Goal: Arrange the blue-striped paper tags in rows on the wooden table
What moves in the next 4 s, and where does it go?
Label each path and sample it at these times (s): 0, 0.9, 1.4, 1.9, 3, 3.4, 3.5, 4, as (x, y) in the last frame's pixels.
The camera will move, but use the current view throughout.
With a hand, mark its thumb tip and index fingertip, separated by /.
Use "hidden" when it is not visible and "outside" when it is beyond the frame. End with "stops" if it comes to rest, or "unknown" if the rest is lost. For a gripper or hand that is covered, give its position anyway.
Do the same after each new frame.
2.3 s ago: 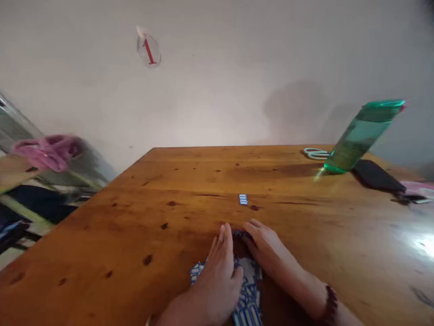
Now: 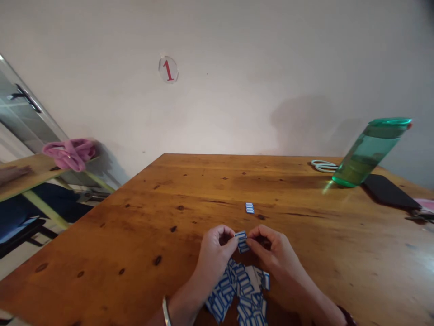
blue-striped paper tag: (241, 241) (269, 207) (267, 208) stops
left hand: (238, 238)/(238, 243) (229, 229)/(233, 229) (230, 230)/(234, 230) (230, 230)/(235, 232) (221, 274)/(218, 265) (235, 280)/(233, 264) (237, 275)/(237, 262) (239, 265)/(239, 259)
right hand: (246, 239)/(247, 245) (270, 202)/(270, 201) unknown

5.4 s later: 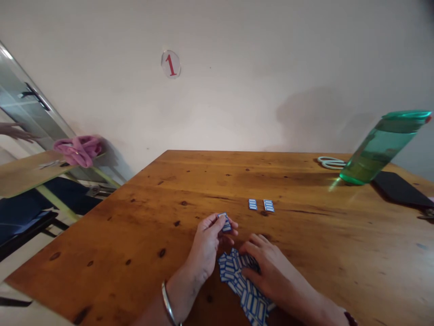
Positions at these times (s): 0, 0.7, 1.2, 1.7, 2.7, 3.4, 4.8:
small stack of blue-striped paper tags: (225, 223) (227, 224) (227, 225) (228, 226) (232, 226) (240, 230) (245, 236)
blue-striped paper tag: hidden hidden (247, 248) (246, 248) (251, 238) (257, 236) (256, 237)
left hand: (229, 216)/(230, 222) (230, 217)/(234, 225) (230, 218)/(234, 226) (232, 219)/(234, 227) (232, 219)/(236, 224) (241, 225)/(247, 227) (249, 236)/(255, 237)
right hand: (247, 265)/(240, 259) (252, 277)/(244, 275) (260, 280)/(246, 274) (256, 278)/(246, 274) (249, 238)/(247, 245) (257, 230)/(261, 240) (259, 232)/(261, 240)

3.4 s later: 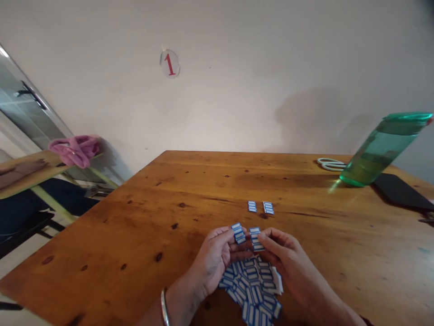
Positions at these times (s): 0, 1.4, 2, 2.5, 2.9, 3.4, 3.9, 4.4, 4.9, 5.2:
pile of blue-striped paper tags: (252, 288) (252, 288) (252, 288) (252, 288) (252, 288) (238, 291) (236, 292) (233, 285) (251, 281) (251, 281)
small stack of blue-striped paper tags: (239, 234) (244, 240) (240, 237) (226, 223) (219, 218) (215, 218) (216, 217) (216, 219) (232, 238) (241, 239)
blue-striped paper tag: (256, 240) (255, 241) (255, 242) (241, 246) (239, 244) hidden hidden hidden hidden hidden
left hand: (239, 228)/(246, 231) (248, 240)/(255, 241) (241, 234)/(247, 235) (228, 222)/(231, 223) (222, 217)/(224, 218) (220, 216)/(221, 216) (220, 216)/(221, 217) (220, 216)/(220, 218) (236, 233)/(239, 229) (249, 241)/(247, 249)
right hand: (256, 234)/(260, 244) (258, 236)/(260, 244) (257, 236)/(261, 246) (246, 244)/(246, 251) (248, 258)/(242, 261) (233, 277)/(229, 264) (233, 280)/(223, 263) (228, 273)/(223, 274) (244, 243)/(250, 250) (243, 242)/(253, 251)

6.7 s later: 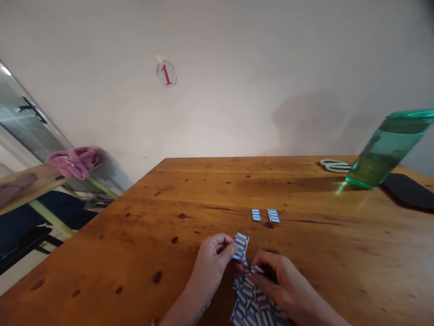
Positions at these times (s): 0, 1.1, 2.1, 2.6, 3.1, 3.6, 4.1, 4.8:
pile of blue-striped paper tags: (254, 301) (254, 301) (254, 301) (254, 301) (254, 301) (254, 301) (254, 301) (258, 322)
small stack of blue-striped paper tags: (240, 245) (239, 243) (250, 257) (253, 260) (255, 260) (256, 262) (243, 248) (237, 243)
blue-striped paper tag: (256, 271) (262, 253) (258, 259) hidden hidden hidden hidden hidden
left hand: (243, 244)/(239, 253) (246, 247)/(240, 238) (254, 253)/(260, 256) (258, 257)/(264, 262) (259, 256)/(265, 265) (261, 258)/(266, 268) (249, 248)/(250, 253) (243, 243)/(242, 247)
right hand: (252, 275)/(256, 280) (261, 246)/(265, 257) (256, 250)/(265, 259) (254, 255)/(265, 262) (254, 255)/(264, 261) (254, 256)/(264, 264) (264, 261)/(268, 269) (278, 324)/(262, 314)

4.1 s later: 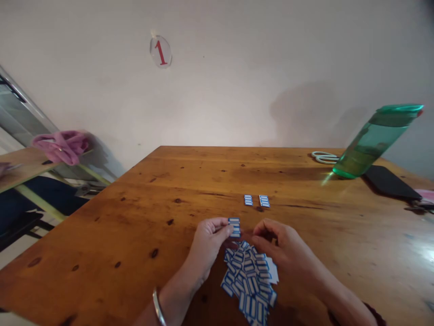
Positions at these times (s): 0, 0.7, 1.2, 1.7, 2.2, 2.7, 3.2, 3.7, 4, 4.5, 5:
pile of blue-striped paper tags: (250, 280) (243, 287) (242, 284) (247, 283) (247, 283) (247, 283) (247, 283) (247, 283) (247, 283) (240, 290) (240, 276)
small stack of blue-striped paper tags: (234, 227) (229, 223) (230, 225) (236, 229) (239, 234) (244, 237) (245, 238) (233, 227) stops
left hand: (240, 227)/(241, 231) (234, 222)/(233, 227) (236, 223)/(233, 227) (241, 229)/(240, 232) (245, 233)/(247, 236) (251, 238)/(254, 240) (253, 238)/(253, 241) (238, 225)/(236, 230) (236, 223)/(233, 227) stops
right hand: (253, 238)/(256, 245) (262, 289)/(248, 282) (254, 277)/(251, 280) (250, 234)/(257, 243) (249, 232)/(257, 240) (249, 232)/(255, 242) (249, 232)/(254, 242) (255, 258)/(252, 263) (268, 280)/(250, 277) (260, 283)/(243, 282) (247, 244)/(253, 249)

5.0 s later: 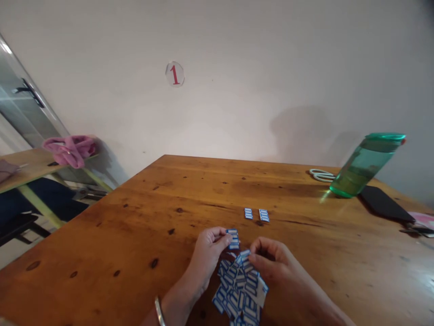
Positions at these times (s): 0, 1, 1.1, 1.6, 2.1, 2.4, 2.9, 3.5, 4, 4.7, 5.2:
small stack of blue-striped paper tags: (233, 239) (243, 248) (243, 249) (246, 247) (246, 246) (246, 245) (244, 248) (243, 247) (247, 246) (247, 246) (244, 248)
left hand: (238, 236)/(233, 241) (245, 245)/(242, 251) (246, 245)/(241, 251) (246, 242)/(245, 250) (244, 240)/(244, 250) (246, 242)/(242, 248) (244, 243)/(239, 249) (246, 243)/(241, 250) (248, 243)/(248, 250) (248, 243)/(250, 250) (248, 246)/(245, 250)
right hand: (248, 258)/(253, 263) (247, 244)/(253, 256) (245, 245)/(250, 254) (248, 244)/(250, 252) (249, 243)/(254, 253) (249, 242)/(255, 252) (246, 243)/(253, 251) (246, 244)/(247, 253) (250, 242)/(251, 251) (248, 243)/(250, 252) (246, 245)/(250, 255)

